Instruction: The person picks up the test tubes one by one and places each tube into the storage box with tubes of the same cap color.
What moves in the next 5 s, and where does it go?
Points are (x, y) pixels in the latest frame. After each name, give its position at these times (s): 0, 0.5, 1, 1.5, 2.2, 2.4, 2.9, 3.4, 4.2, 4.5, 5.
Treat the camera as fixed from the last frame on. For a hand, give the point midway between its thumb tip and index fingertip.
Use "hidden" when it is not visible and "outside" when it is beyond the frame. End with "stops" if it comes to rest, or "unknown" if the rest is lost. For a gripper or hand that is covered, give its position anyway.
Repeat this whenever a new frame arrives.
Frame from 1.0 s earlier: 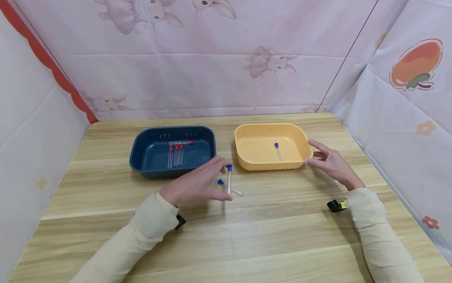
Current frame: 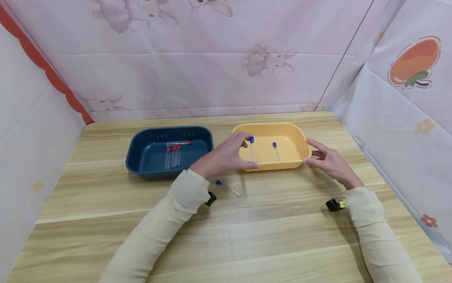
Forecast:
blue-capped test tube: (254, 150) (262, 145) (265, 143) (268, 143) (271, 149) stops
left hand: (253, 151) (260, 148) (264, 145) (267, 146) (269, 152) (269, 151) (269, 151) (268, 149) (265, 140) (265, 135) (254, 141)

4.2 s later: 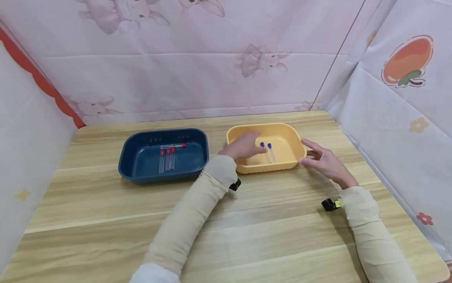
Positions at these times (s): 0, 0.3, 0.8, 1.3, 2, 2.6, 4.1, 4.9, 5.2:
left hand: (261, 141) (260, 136) (249, 143) (231, 160) (219, 181) (211, 188) (223, 192) (231, 193) (233, 193)

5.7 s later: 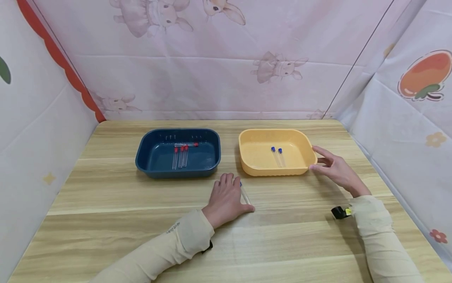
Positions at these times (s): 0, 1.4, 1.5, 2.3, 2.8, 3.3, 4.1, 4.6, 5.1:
blue-capped test tube: (245, 194) (250, 189) (253, 189) (266, 162) (266, 151) (268, 146) (270, 151) (269, 154) (268, 154)
left hand: (244, 195) (250, 190) (252, 188) (265, 163) (265, 153) (267, 147) (269, 154) (269, 156) (267, 158)

